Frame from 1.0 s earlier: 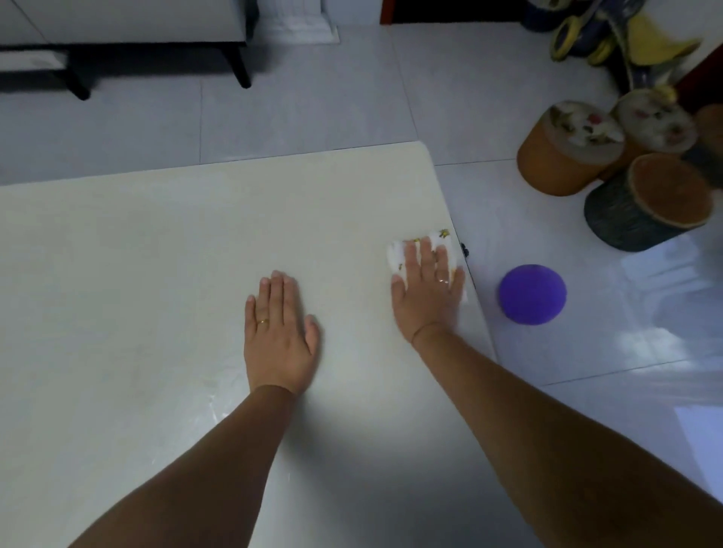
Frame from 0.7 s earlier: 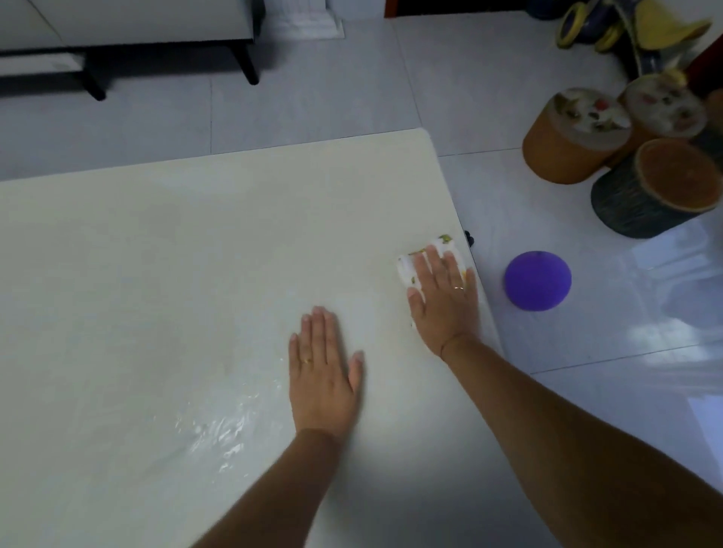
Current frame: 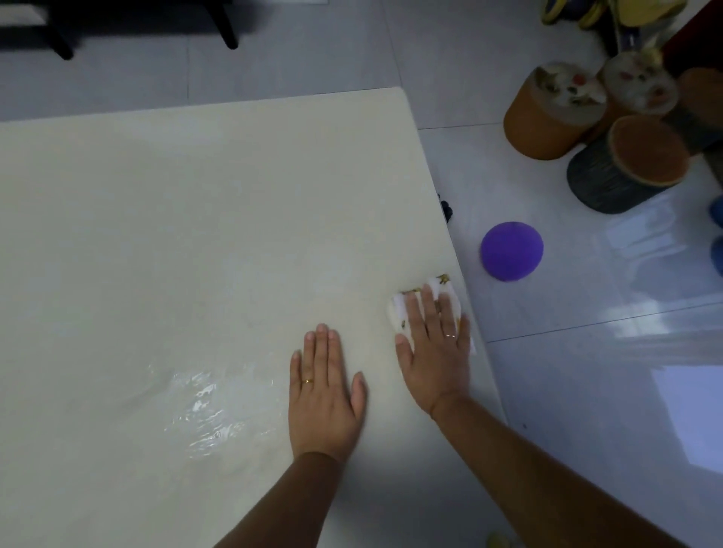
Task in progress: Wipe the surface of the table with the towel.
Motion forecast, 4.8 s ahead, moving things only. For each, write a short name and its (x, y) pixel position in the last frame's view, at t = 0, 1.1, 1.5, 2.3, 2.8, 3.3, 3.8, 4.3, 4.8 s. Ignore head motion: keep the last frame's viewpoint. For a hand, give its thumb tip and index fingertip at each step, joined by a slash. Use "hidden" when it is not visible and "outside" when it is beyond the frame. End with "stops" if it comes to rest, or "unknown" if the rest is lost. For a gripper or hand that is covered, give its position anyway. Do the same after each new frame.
white patterned towel: (429, 316) (494, 468) (502, 504) (457, 352) (437, 273) (413, 187) (397, 129) (394, 134) (403, 233)
left hand: (354, 373)/(329, 336) (399, 457)/(371, 411) (400, 458)/(372, 410) (396, 363)/(371, 323) (372, 271)/(350, 236) (371, 253)/(348, 218) (370, 258)/(349, 225) (369, 258)/(347, 225) (363, 250)/(345, 224)
right hand: (405, 333)/(417, 295) (470, 499)/(463, 447) (468, 528)/(474, 474) (428, 362)/(439, 319) (409, 280)/(419, 243) (388, 194)/(399, 162) (374, 136)/(385, 109) (369, 139)/(382, 112) (375, 241)/(390, 205)

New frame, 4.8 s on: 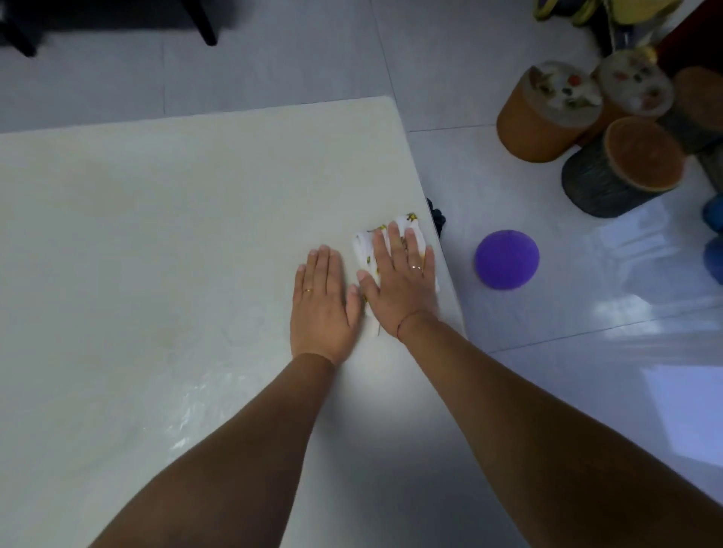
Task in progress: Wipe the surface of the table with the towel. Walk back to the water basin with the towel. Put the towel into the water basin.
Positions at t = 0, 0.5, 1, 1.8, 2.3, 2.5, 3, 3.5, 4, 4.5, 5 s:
white patterned towel: (395, 260) (403, 433) (405, 468) outside hidden hidden hidden outside outside outside outside
left hand: (352, 284)/(331, 251) (359, 419)/(344, 404) (381, 472)/(364, 468) outside unknown
right hand: (365, 269)/(381, 229) (384, 455)/(392, 400) (437, 461)/(462, 437) outside unknown

